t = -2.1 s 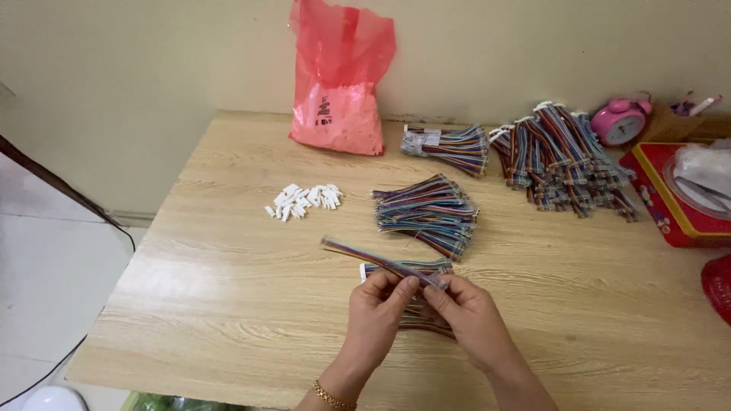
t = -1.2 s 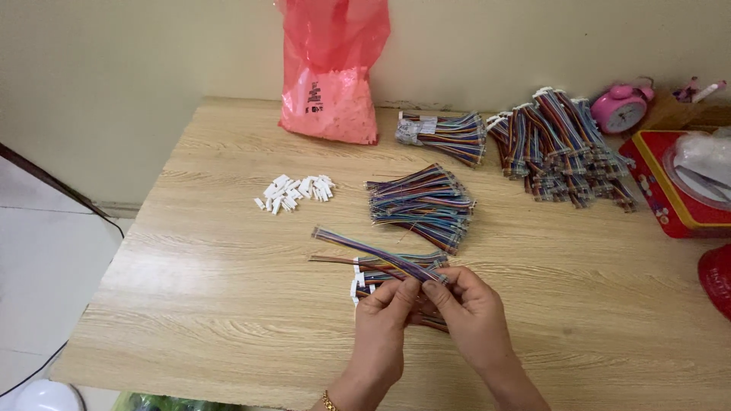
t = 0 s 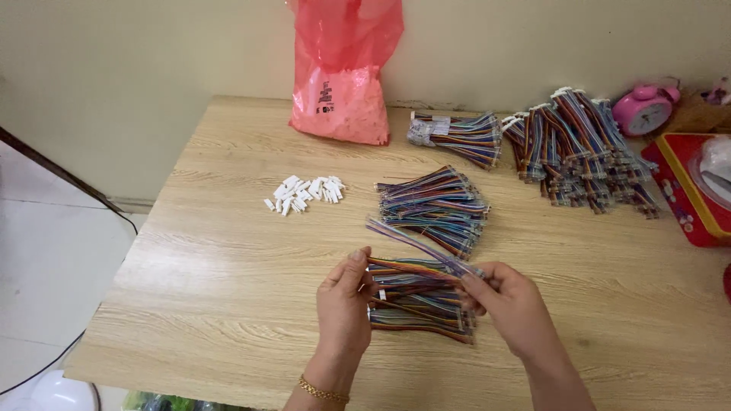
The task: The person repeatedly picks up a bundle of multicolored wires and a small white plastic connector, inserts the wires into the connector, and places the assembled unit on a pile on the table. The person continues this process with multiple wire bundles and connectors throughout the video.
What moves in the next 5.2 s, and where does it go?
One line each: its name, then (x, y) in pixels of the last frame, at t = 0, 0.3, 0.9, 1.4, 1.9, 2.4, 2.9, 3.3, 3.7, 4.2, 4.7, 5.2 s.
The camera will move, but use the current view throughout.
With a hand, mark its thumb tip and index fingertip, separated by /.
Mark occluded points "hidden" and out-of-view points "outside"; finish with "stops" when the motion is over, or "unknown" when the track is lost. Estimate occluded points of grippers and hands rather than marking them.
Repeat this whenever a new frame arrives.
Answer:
multicolored wire bundle: (425, 260) (419, 265) (430, 264) (454, 265) (448, 275) (447, 267) (442, 254) (432, 252) (431, 252) (444, 262) (470, 274) (468, 277)
small white plastic connector: (270, 204) (270, 204) (270, 204) (270, 204) (270, 204) (270, 204) (270, 204) (297, 222) (323, 238) (365, 265) (409, 299) (413, 300)
left hand: (358, 254)/(372, 253) (388, 260)/(394, 271) (397, 270)/(408, 271) (395, 276)/(404, 286) (394, 275)/(402, 278) (386, 278)/(400, 260) (389, 271)/(398, 256) (263, 204)/(259, 191) (271, 210)/(271, 209) (360, 266)/(366, 249) (404, 307)/(411, 280) (405, 306)/(412, 282)
right hand: (470, 275)/(465, 281) (424, 276)/(420, 267) (409, 281)/(404, 279) (417, 288)/(417, 295) (407, 282)/(403, 287) (411, 278)/(410, 286) (413, 274)/(411, 284) (408, 265)/(408, 270) (404, 262)/(402, 269) (407, 286)/(407, 297) (426, 298)/(423, 310) (428, 299)/(425, 310)

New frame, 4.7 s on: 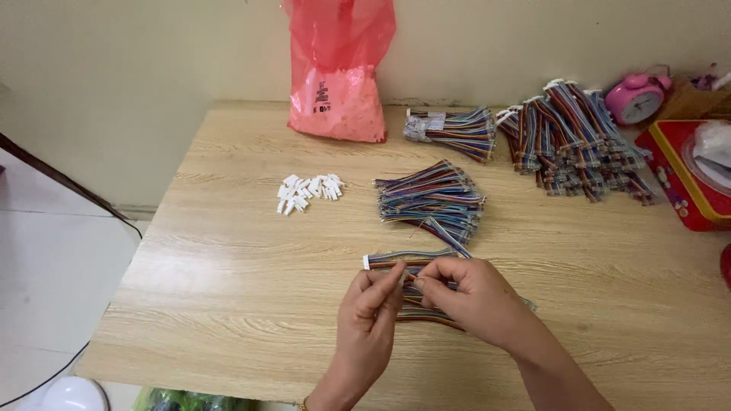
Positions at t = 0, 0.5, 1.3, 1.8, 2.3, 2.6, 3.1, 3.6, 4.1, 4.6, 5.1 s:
multicolored wire bundle: (464, 256) (462, 259) (477, 270) (479, 271) (494, 269) (499, 267) (500, 268) (497, 270) (492, 272) stops
left hand: (400, 290)/(407, 264) (402, 290)/(408, 267) (390, 279)/(404, 267) stops
right hand: (421, 280)/(419, 293) (424, 282)/(422, 293) (421, 298)/(433, 302) (422, 298)/(432, 304) (424, 300)/(435, 304) (423, 302)/(437, 306) (423, 303)/(438, 308) (424, 299)/(434, 303) (422, 295)/(427, 304) (420, 296)/(423, 294) (421, 293)/(427, 294)

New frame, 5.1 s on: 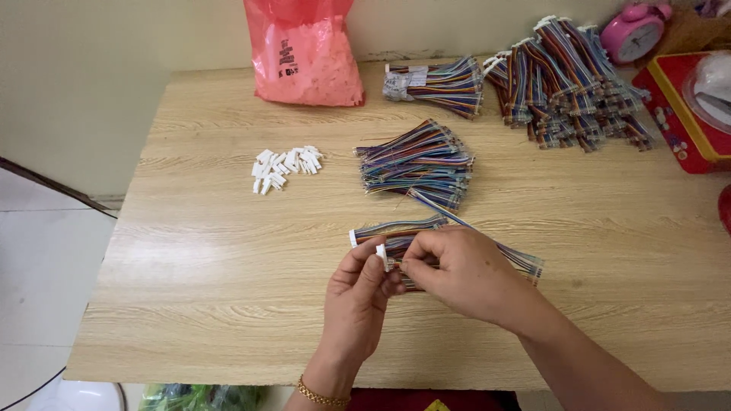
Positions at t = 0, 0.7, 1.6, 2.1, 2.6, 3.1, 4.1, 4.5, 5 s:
left hand: (372, 258)/(382, 241) (377, 260)/(386, 244) (379, 261)/(387, 245) (380, 260)/(388, 245) (381, 263)/(387, 247) (381, 259)/(396, 260) (379, 261)/(395, 267) (385, 264)/(396, 259) (387, 261)/(399, 258)

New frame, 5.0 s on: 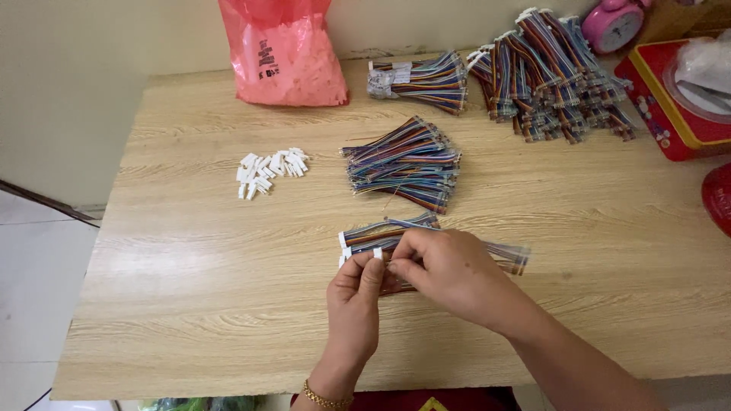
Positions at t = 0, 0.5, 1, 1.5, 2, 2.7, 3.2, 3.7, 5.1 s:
multicolored wire bundle: (463, 245) (461, 245) (459, 250) (456, 257) (450, 252) (441, 249) (440, 258) (429, 266) (393, 249)
small white plastic connector: (378, 257) (376, 255) (381, 258) (379, 257) (374, 254) (368, 254) (373, 256) (372, 257) (329, 247)
left hand: (376, 261)/(388, 258) (374, 258)/(383, 256) (380, 262)/(393, 263) (374, 262)/(383, 252) (369, 258)/(380, 252) (362, 257)/(372, 254) (366, 258)/(374, 254) (364, 261)/(376, 255) (326, 252)/(335, 242)
right hand: (396, 265)/(407, 262) (397, 268)/(405, 268) (396, 265)/(403, 269) (396, 271)/(402, 275) (397, 273)/(402, 256) (410, 266)/(418, 259) (404, 274)/(407, 270) (401, 275)/(407, 269) (438, 254)/(431, 252)

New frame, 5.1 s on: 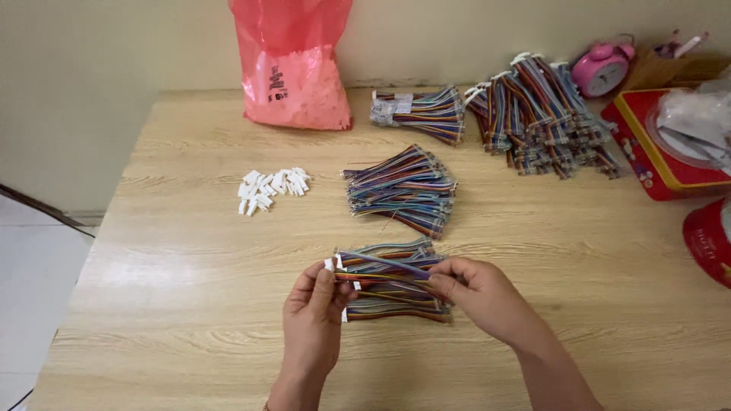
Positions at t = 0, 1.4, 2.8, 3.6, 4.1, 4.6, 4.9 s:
multicolored wire bundle: (391, 272) (378, 266) (395, 287) (401, 290) (411, 293) (410, 294) (418, 294)
left hand: (325, 272)/(334, 262) (408, 279)/(411, 283) (383, 272)/(392, 276) (384, 279)/(392, 284) (370, 273)/(392, 277) (384, 279)/(392, 275) (382, 277)/(393, 276)
right hand: (434, 278)/(427, 276) (424, 282)/(419, 286) (398, 277)/(394, 276) (406, 286)/(410, 293) (408, 279)/(411, 287) (405, 281)/(407, 287) (405, 284)/(411, 283)

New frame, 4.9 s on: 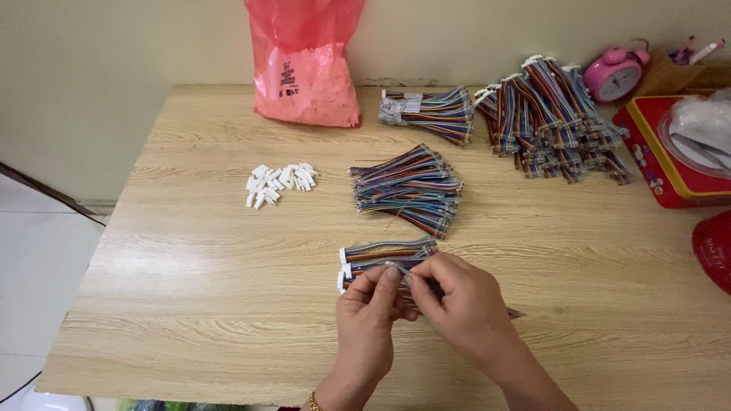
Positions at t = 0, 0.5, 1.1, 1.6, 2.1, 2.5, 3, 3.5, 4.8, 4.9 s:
left hand: (389, 273)/(400, 272) (383, 269)/(400, 268) (393, 272)/(403, 277) (389, 271)/(399, 276) (370, 293)/(372, 282) (377, 282)/(389, 284) (377, 282)/(390, 283) (378, 281)/(387, 289) (378, 280)/(382, 296) (379, 281)/(388, 292)
right hand: (412, 280)/(419, 280) (416, 276)/(417, 285) (411, 280)/(410, 279) (409, 283)/(413, 292) (418, 275)/(417, 283) (408, 283)/(413, 288) (407, 289)/(413, 295) stops

